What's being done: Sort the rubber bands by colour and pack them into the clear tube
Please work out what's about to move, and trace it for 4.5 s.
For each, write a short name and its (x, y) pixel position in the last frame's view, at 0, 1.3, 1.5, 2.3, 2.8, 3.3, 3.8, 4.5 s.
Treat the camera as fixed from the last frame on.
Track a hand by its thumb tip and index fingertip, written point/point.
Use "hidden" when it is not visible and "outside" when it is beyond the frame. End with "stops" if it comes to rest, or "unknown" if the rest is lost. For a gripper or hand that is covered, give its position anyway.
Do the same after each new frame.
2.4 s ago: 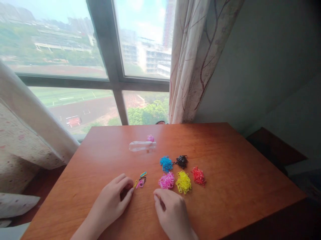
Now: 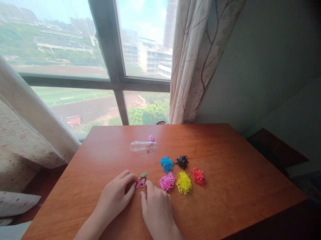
pink rubber band: (142, 183) (143, 184) (161, 183) hidden hidden hidden hidden hidden
black rubber band: (145, 181) (145, 181) (145, 181) (145, 181) (142, 183) (143, 185) (151, 186) (184, 159)
right hand: (147, 194)/(144, 191) (149, 187)/(146, 189) (165, 184)/(162, 186) (152, 197)/(149, 201) (147, 189)/(143, 183) (148, 188)/(145, 188) (159, 190)/(154, 191) (188, 160)/(186, 160)

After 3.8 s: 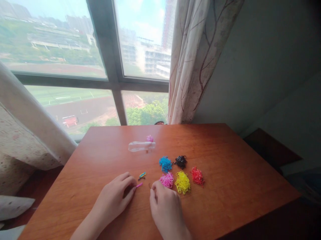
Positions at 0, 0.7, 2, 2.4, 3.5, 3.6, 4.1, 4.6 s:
pink rubber band: (139, 185) (140, 185) (162, 185) hidden hidden hidden hidden hidden
black rubber band: (150, 186) (183, 159) hidden hidden hidden hidden hidden hidden
yellow rubber band: (142, 175) (142, 175) (142, 175) (142, 175) (145, 182) (145, 184) (147, 189) (188, 187)
blue rubber band: (142, 175) (142, 175) (142, 175) (142, 175) (144, 179) (144, 181) (144, 186) (145, 186)
left hand: (134, 186)/(135, 191) (135, 185)/(136, 190) (158, 187)/(161, 190) (143, 175)/(142, 177) (141, 183)/(141, 186) (142, 185)/(142, 188) (141, 188)/(142, 192) (142, 188)/(143, 192)
right hand: (158, 190)/(153, 191) (187, 160)/(185, 160) (164, 211)/(158, 216) (163, 210)/(157, 215) (158, 206)/(152, 202) (154, 200)/(150, 191) (153, 191)/(149, 195) (190, 190)/(188, 187)

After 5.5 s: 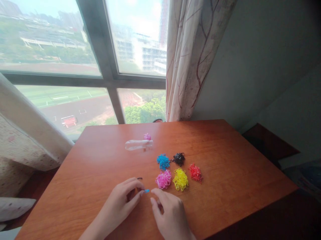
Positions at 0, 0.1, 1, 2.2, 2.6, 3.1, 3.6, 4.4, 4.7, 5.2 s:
blue rubber band: (146, 191) (146, 188) (158, 158) hidden hidden hidden hidden hidden hidden hidden
black rubber band: (139, 179) (139, 179) (139, 179) (139, 179) (145, 190) (155, 197) (182, 158) hidden hidden hidden
left hand: (142, 190)/(144, 195) (142, 188)/(143, 191) (153, 157)/(155, 159) (133, 180)/(134, 184) (139, 190)/(142, 194) (143, 195)/(145, 199) (142, 194)/(145, 198) (141, 193)/(145, 198) (143, 191)/(146, 196) (140, 193)/(144, 196)
right hand: (154, 199)/(150, 195) (154, 201)/(149, 199) (155, 206)/(149, 208) (155, 206)/(149, 209) (153, 200)/(150, 194) (157, 198)/(153, 202) (185, 159)/(182, 161) (185, 162)/(183, 162) (164, 179)/(161, 183) (144, 196)/(142, 203)

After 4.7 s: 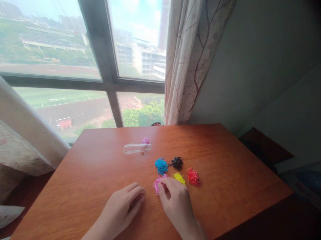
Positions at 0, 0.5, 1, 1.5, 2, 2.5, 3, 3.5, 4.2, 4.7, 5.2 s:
left hand: (141, 196)/(144, 201) (137, 199)/(141, 202) stops
right hand: (162, 184)/(159, 187) (141, 202)/(140, 209) stops

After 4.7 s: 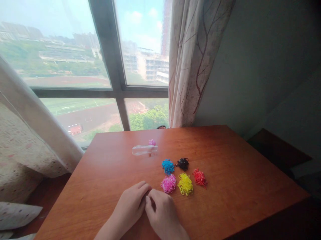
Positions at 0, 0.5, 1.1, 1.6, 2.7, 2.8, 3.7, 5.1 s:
clear plastic tube: (145, 150) (145, 150) (145, 150) (145, 151) (142, 169) (142, 169) (142, 170) (157, 177)
bunch of pink rubber bands: (169, 184) (169, 184) (169, 184) (169, 184) (169, 184) (169, 184) (165, 185) (173, 161)
left hand: (145, 197)/(150, 199) (145, 197)/(149, 200) (145, 155)/(146, 145) (146, 155)/(148, 147) (136, 175)/(142, 164) (136, 175)/(142, 164) (137, 175)/(143, 164) (154, 184)/(159, 173)
right hand: (151, 199)/(149, 206) (151, 199)/(148, 206) (150, 199)/(149, 209) (150, 200)/(149, 209) (177, 176)/(173, 179) (176, 177)/(173, 179) (159, 184)/(161, 183) (174, 150)/(171, 155)

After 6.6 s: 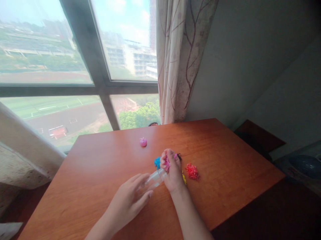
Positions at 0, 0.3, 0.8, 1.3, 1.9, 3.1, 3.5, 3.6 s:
right hand: (169, 151)/(167, 155) (167, 151)/(166, 156) (163, 153)/(162, 153) (177, 150)/(167, 159) (166, 151)/(162, 154) (168, 151)/(166, 151) (177, 151)/(168, 157) (177, 152)/(168, 159)

